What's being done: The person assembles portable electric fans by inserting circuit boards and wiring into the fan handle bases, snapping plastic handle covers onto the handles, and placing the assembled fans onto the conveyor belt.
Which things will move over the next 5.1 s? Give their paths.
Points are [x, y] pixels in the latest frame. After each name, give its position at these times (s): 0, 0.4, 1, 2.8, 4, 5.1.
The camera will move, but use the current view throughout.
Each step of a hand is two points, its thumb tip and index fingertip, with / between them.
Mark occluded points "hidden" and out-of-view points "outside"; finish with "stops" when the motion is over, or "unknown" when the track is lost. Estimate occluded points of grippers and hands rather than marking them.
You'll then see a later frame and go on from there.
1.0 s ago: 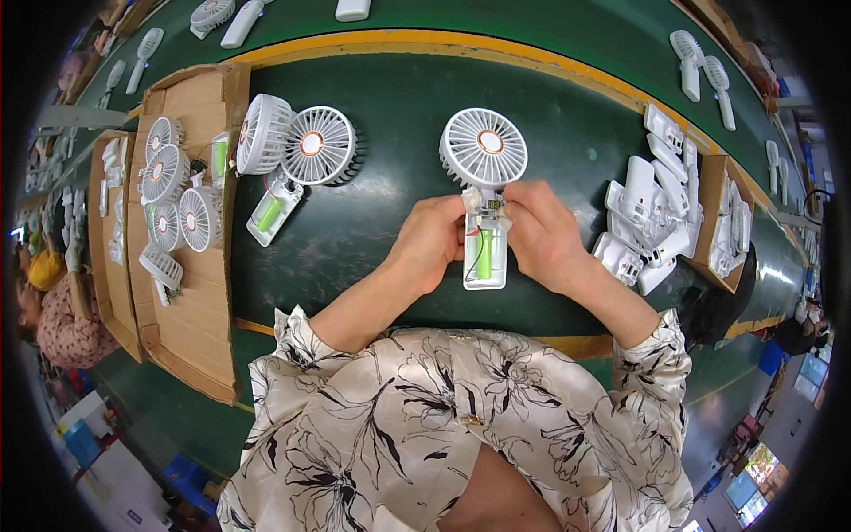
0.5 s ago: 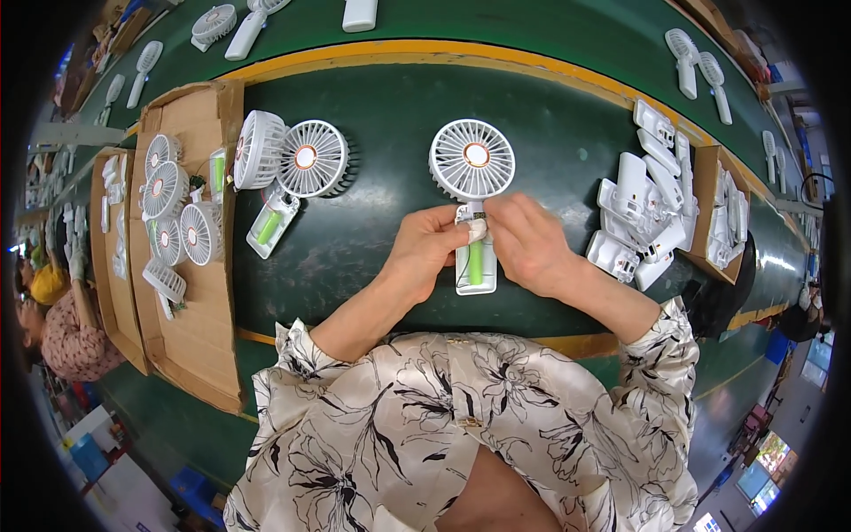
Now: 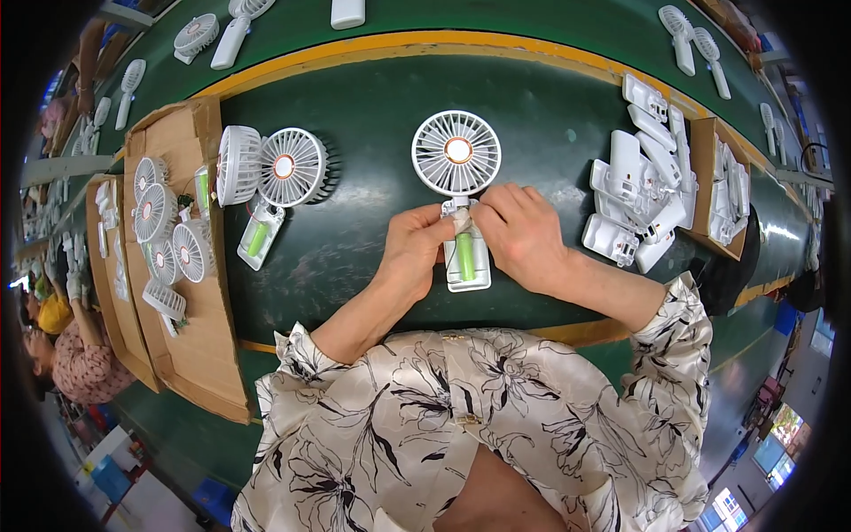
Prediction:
white handheld fan with green battery: [459, 197] [460, 197] [418, 166] [456, 182] [426, 192] [440, 194]
white plastic handle cover: [624, 164] [624, 164] [624, 164] [624, 164] [613, 156] [506, 258]
left hand: [460, 216]/[468, 212] [457, 210]/[466, 213] [440, 183]/[447, 173] [461, 205]/[469, 194] [434, 210]/[446, 201] [455, 212]/[463, 204]
right hand: [486, 232]/[485, 217] [487, 224]/[485, 216] [459, 250]/[482, 169] [471, 228]/[478, 186] [632, 175]/[619, 140] [522, 288]/[509, 232]

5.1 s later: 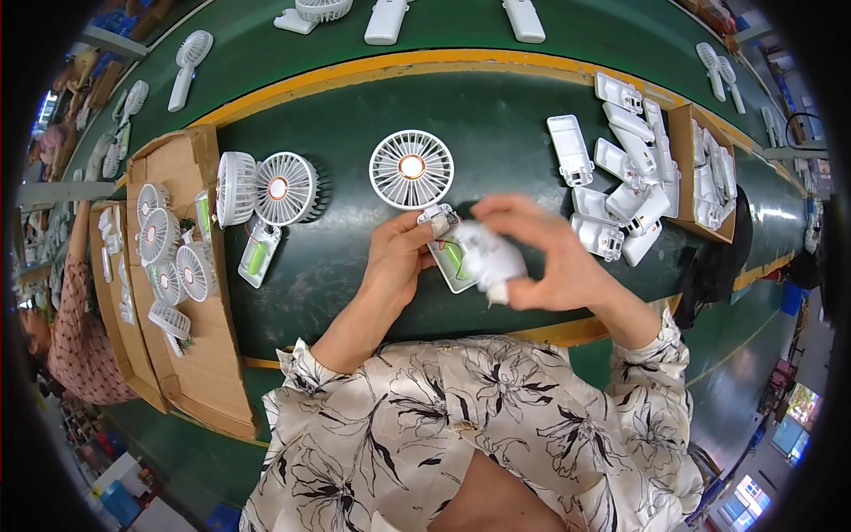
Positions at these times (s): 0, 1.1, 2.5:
white plastic handle cover: [488, 258] [446, 235] [457, 241]
left hand: [441, 221]/[448, 214] [412, 195]/[442, 199] [437, 211]/[447, 202]
right hand: [506, 286]/[490, 234] [451, 252]/[470, 224] [457, 267]/[482, 227]

